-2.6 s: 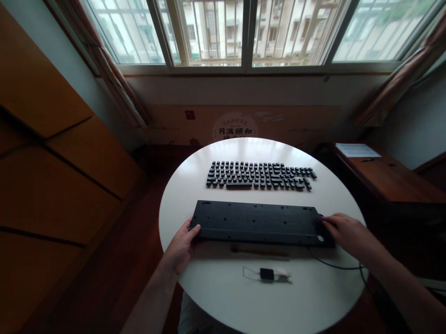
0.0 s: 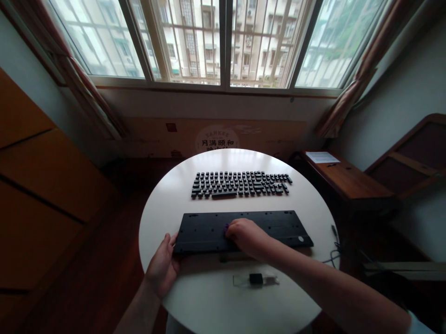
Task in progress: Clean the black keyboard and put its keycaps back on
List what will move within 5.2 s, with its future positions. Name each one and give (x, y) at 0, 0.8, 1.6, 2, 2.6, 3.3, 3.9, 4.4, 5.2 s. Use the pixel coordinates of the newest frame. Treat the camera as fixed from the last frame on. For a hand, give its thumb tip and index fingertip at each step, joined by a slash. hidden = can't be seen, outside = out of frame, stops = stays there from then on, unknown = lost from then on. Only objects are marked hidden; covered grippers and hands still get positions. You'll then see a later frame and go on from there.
purple cleaning cloth: (228, 230) (336, 265) hidden hidden hidden hidden (314, 236) (270, 218) (291, 223)
left hand: (175, 235)/(187, 226) (178, 247)/(178, 225) (189, 248)/(188, 230) (188, 226)/(187, 229) (189, 205)/(189, 216) (195, 208)/(189, 222) (196, 207)/(186, 215) (224, 222)/(221, 207) (224, 221)/(220, 206)
right hand: (234, 236)/(227, 241) (343, 250)/(351, 265) (314, 238)/(298, 225) (312, 215)/(304, 213) (295, 202)/(294, 207) (312, 222)/(307, 216) (307, 217)/(300, 219) (273, 222)/(269, 218) (296, 212)/(293, 211)

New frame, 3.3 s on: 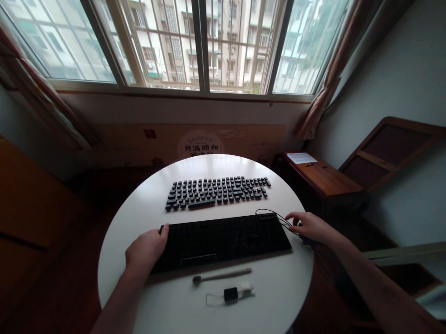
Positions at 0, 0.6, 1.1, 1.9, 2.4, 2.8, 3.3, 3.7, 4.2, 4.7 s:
purple cleaning cloth: hidden (287, 244) (247, 228) (265, 233) (259, 235) (261, 235) (251, 232) (249, 228) (300, 233) (288, 242)
left hand: (167, 225)/(162, 240) (168, 224)/(159, 234) (200, 236)/(198, 220) (201, 236)/(198, 219) unknown
right hand: (289, 227)/(285, 221) (280, 225)/(274, 227) (251, 231)/(247, 228) (270, 221)/(267, 219) (260, 226)/(258, 223) (257, 226)/(254, 226) (248, 233)/(247, 237) (248, 231)/(249, 236) (315, 226)/(309, 227) (281, 240)/(285, 231)

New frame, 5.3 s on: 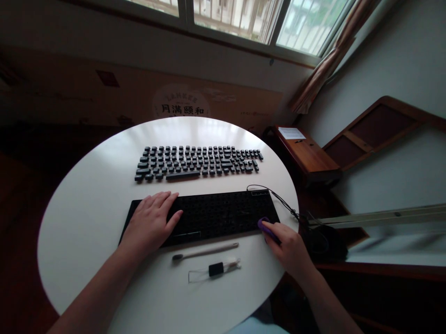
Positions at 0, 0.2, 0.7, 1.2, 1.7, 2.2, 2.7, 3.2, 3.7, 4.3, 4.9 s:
purple cleaning cloth: (267, 228) (261, 224) (254, 224) (256, 226) (246, 223) (251, 223) (238, 214) (265, 221) (264, 195) (233, 198) (237, 189)
right hand: (266, 233)/(259, 225) (257, 226)/(254, 221) (257, 229)/(254, 228) (259, 231)/(255, 230) (250, 230)/(249, 230) (246, 227)/(254, 234) (240, 226)/(235, 221) (262, 213)/(265, 222) (264, 189)/(266, 198) (232, 202)/(235, 205) (236, 190)/(239, 195)

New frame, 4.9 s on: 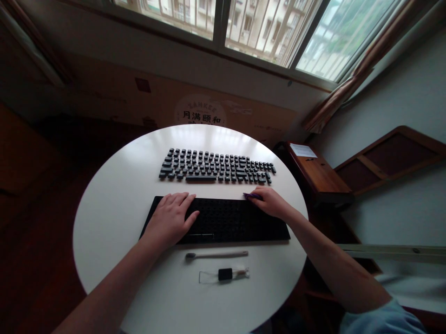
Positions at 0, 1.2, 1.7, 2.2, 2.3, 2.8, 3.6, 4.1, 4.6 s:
purple cleaning cloth: (251, 197) (251, 199) (319, 233) (330, 229) (304, 218) (231, 198) (214, 205) (222, 204) (164, 204)
left hand: (197, 211)/(195, 196) (197, 211)/(195, 196) (192, 207)/(192, 193) (105, 213)/(112, 203) (117, 224)/(122, 213) (149, 247)/(148, 225) (152, 248)/(147, 226) stops
right hand: (250, 198)/(252, 203) (252, 201)/(255, 205) (326, 221)/(324, 229) (332, 218)/(333, 218) (302, 214)/(302, 210) (232, 195)/(224, 192) (216, 204)/(206, 204) (222, 198)/(216, 199) (165, 207)/(166, 205)

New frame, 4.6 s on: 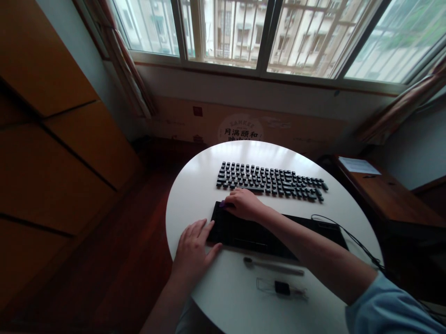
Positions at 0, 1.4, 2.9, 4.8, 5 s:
purple cleaning cloth: (224, 205) (217, 211) (267, 281) (215, 218) (215, 217)
left hand: (217, 242)/(213, 222) (217, 243)/(213, 224) (249, 278)/(259, 264) (214, 219)/(214, 212) (213, 221)/(215, 216)
right hand: (226, 208)/(226, 206) (224, 219)/(225, 221) (320, 305)/(308, 298) unknown

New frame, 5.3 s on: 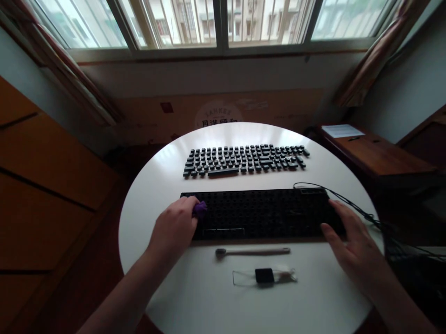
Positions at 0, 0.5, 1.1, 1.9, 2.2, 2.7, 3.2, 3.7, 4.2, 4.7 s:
purple cleaning cloth: (199, 210) (250, 204) (231, 195) (227, 184) (236, 193) (260, 213) (272, 200) (254, 193) (258, 180) (246, 195)
left hand: (193, 214)/(200, 210) (241, 207)/(253, 204) (222, 194)/(226, 196) (230, 184)/(228, 174) (236, 197)/(237, 189) (228, 178)/(230, 181) (224, 179)/(222, 169) (224, 170)/(225, 173) (219, 195)/(214, 195) (218, 197)/(214, 195)
right hand: (326, 226)/(331, 201) (320, 224)/(326, 199) (321, 223)/(323, 201) (252, 210)/(252, 186) (231, 204)/(235, 194) (256, 204)/(252, 200) (273, 173)/(258, 192) (254, 199)/(252, 202) (257, 187)/(260, 191) (246, 202)/(256, 209)

